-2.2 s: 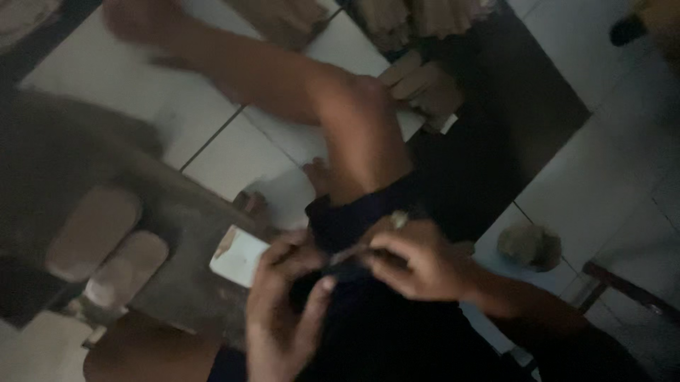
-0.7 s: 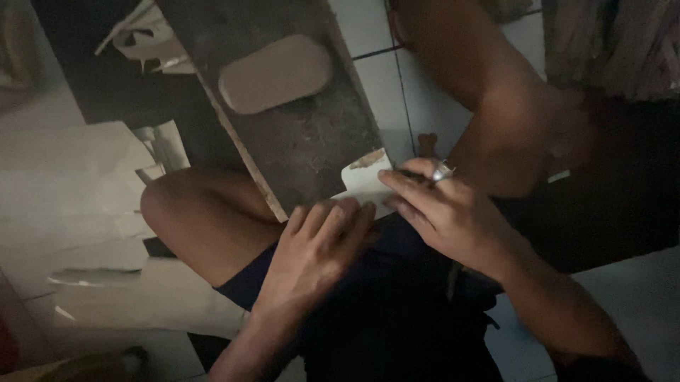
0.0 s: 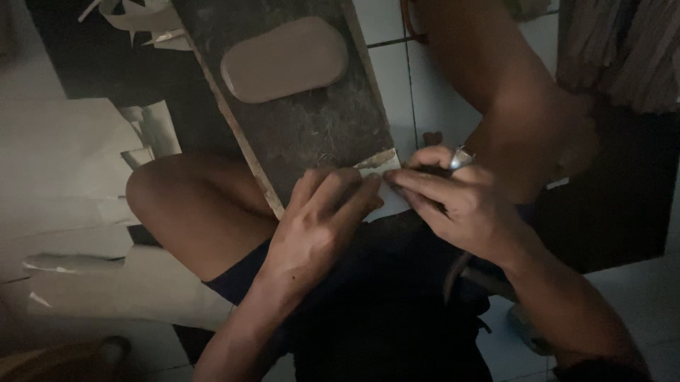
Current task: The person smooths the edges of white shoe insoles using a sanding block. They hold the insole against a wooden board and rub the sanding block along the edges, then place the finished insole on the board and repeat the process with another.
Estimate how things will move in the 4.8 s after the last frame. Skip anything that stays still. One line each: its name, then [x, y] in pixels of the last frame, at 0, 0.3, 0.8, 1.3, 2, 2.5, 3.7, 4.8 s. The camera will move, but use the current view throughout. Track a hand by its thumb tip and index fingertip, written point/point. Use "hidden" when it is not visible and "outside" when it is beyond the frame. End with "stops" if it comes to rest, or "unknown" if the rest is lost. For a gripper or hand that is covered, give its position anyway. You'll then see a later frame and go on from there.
white insole piece with brown edging: [387, 180] [388, 182] [396, 181] [409, 181] [415, 178] [407, 211] [408, 215] [410, 216]
left hand: [372, 208]/[377, 177] [367, 209]/[379, 186] [361, 215]/[385, 192] [390, 208]/[402, 191] [397, 207]/[411, 189] [398, 208]/[392, 194] [398, 202]/[395, 188] [398, 202]/[390, 189]
right hand: [401, 191]/[390, 174] [401, 189]/[398, 184] [426, 186]/[421, 166] [413, 171]/[411, 177] [436, 159]/[435, 149] [414, 195]/[414, 193] [416, 200]/[417, 196] [419, 198]/[419, 194]

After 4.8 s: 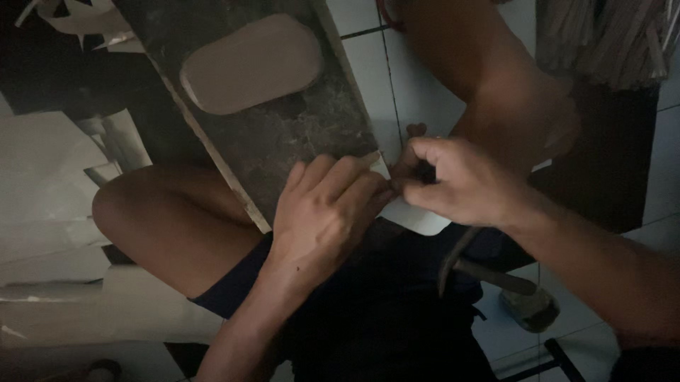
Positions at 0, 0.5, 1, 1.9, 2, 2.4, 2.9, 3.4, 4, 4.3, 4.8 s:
white insole piece with brown edging: [397, 210] [400, 210] [397, 210] [393, 214] [393, 215] [392, 215] [391, 217] [391, 218] [388, 220] [384, 224] [383, 226]
right hand: [405, 190]/[405, 187] [405, 190]/[406, 188] [402, 188]/[399, 189] [390, 187]/[393, 188] [398, 193]/[401, 190] [394, 187]/[394, 188] [394, 190]/[396, 188] [394, 188]/[398, 188] [397, 192]/[400, 190] [399, 196]/[403, 192] [407, 200]/[406, 191]

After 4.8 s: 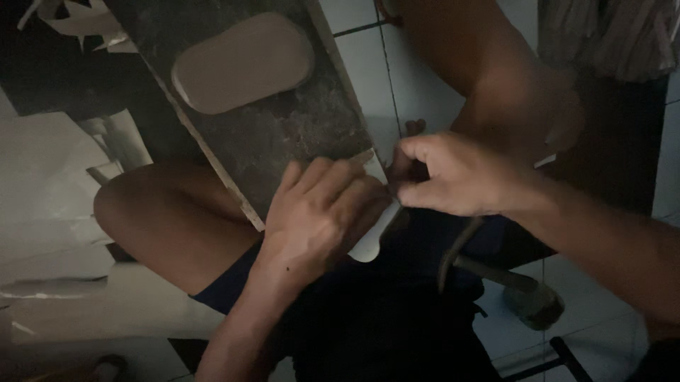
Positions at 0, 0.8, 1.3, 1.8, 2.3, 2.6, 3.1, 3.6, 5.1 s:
white insole piece with brown edging: [379, 222] [378, 215] [385, 207] [388, 206] [389, 201] [378, 206] [386, 186] [397, 179] [386, 205]
left hand: [371, 200]/[373, 185] [375, 200]/[372, 189] [379, 206]/[373, 186] [374, 211]/[377, 195] [364, 212]/[377, 202] [369, 198]/[375, 185] [365, 203]/[382, 177] [378, 196]/[389, 175] [377, 200]/[367, 184]
right hand: [403, 195]/[402, 187] [391, 190]/[394, 190] [401, 197]/[402, 187] [398, 193]/[400, 188] [393, 181]/[397, 183] [383, 164]/[382, 166] [390, 148]/[390, 159] [405, 133]/[394, 137] [392, 190]/[399, 189]

